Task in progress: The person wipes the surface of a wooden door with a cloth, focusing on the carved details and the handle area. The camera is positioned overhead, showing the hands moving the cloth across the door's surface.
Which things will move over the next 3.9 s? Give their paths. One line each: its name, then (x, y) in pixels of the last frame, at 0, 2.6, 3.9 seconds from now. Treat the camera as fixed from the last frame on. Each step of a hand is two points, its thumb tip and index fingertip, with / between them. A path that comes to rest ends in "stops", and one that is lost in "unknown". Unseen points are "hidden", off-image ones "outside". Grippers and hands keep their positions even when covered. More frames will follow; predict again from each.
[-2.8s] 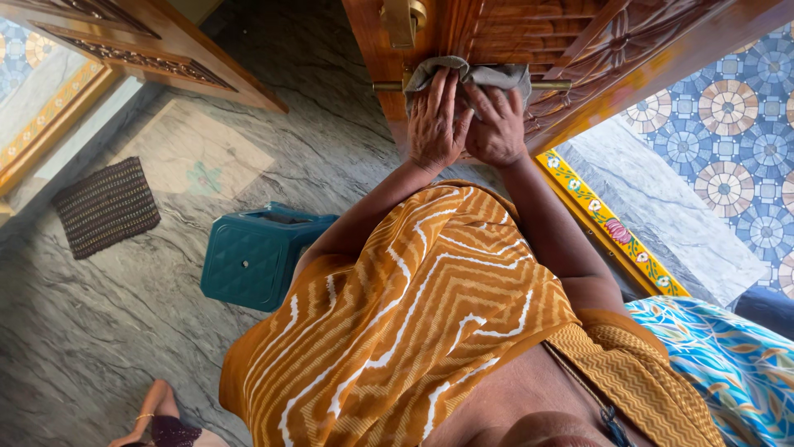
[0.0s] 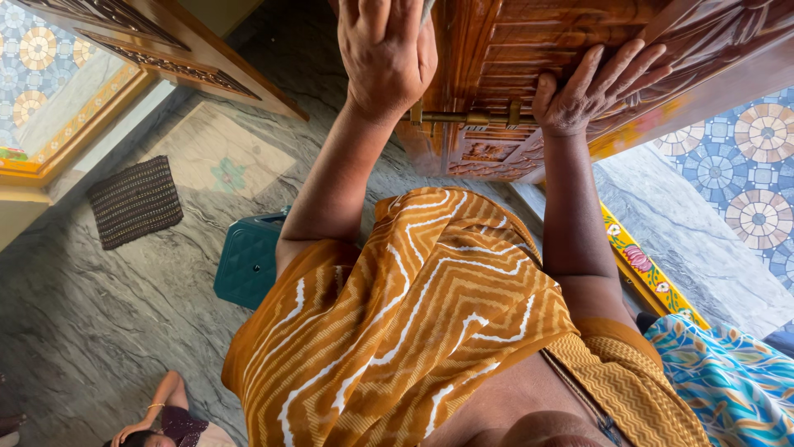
grey cleaning cloth: hidden outside (478, 61)
right hand: (549, 78)/(599, 50) (521, 69)/(564, 42) (494, 123)/(511, 102)

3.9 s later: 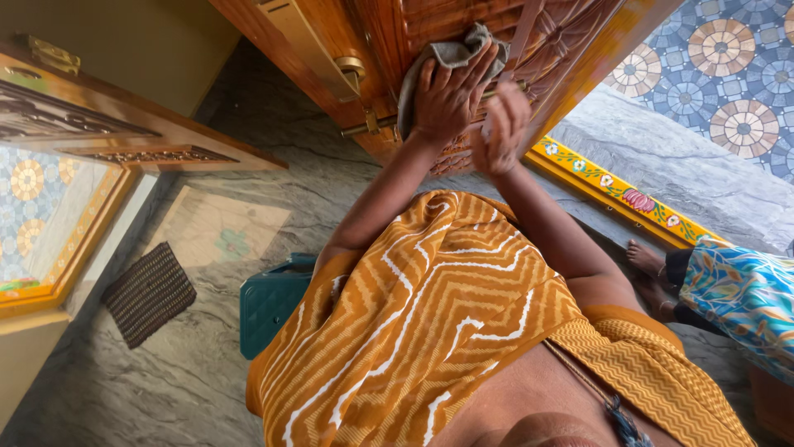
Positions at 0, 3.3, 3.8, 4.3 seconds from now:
grey cleaning cloth: (449, 60) (446, 36) (496, 49) (536, 60)
left hand: (478, 78)/(494, 44) (409, 111)/(396, 75) (412, 115)/(403, 81) (412, 115)/(406, 83)
right hand: (483, 111)/(493, 87) (399, 87)/(406, 63) unknown

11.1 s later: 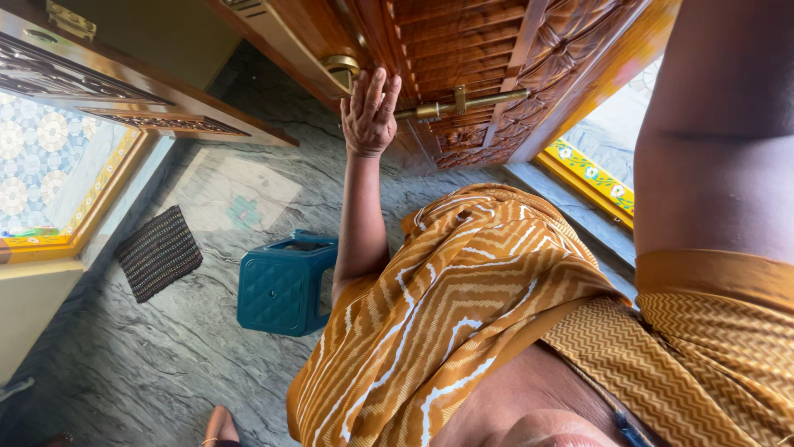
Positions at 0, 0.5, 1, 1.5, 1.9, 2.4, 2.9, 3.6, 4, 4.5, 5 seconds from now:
grey cleaning cloth: hidden hidden (604, 45) (543, 33) (514, 14) outside outside (412, 59) (421, 75) (402, 21) (421, 22)
left hand: (380, 94)/(396, 76) (390, 102)/(394, 75) (431, 89)/(440, 66) (520, 100)/(520, 64) (533, 27)/(527, 0) unknown

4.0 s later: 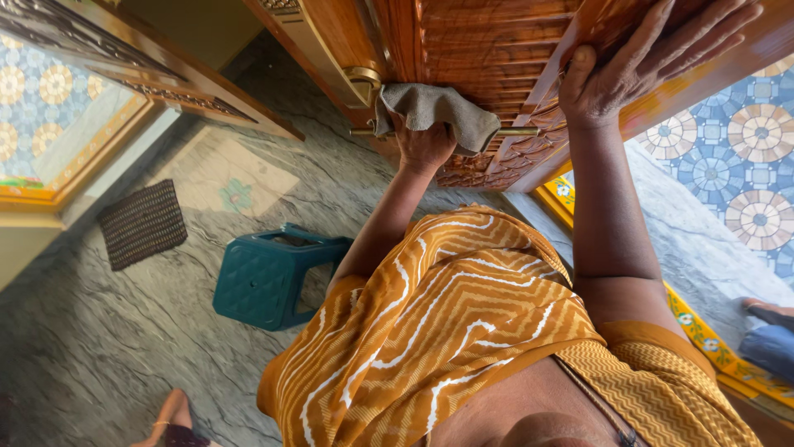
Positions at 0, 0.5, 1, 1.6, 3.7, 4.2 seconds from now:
grey cleaning cloth: (437, 110) (430, 61) (447, 65) (469, 70) (524, 81) (481, 121)
left hand: (457, 114)/(441, 102) (457, 53)/(442, 60) unknown
right hand: (589, 58)/(671, 2) (587, 70)/(647, 22) (576, 82)/(641, 42) (545, 80)/(632, 40) (565, 96)/(616, 68) (577, 94)/(597, 85)

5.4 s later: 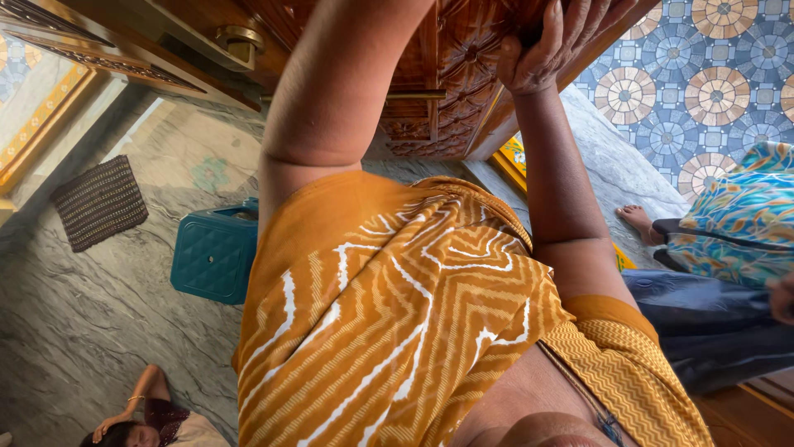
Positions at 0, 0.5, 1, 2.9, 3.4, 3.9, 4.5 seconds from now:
grey cleaning cloth: hidden hidden (557, 7) hidden (649, 18) (550, 61) (525, 12)
right hand: (516, 41)/(557, 8) (521, 70)/(572, 50) (530, 84)/(578, 51) unknown

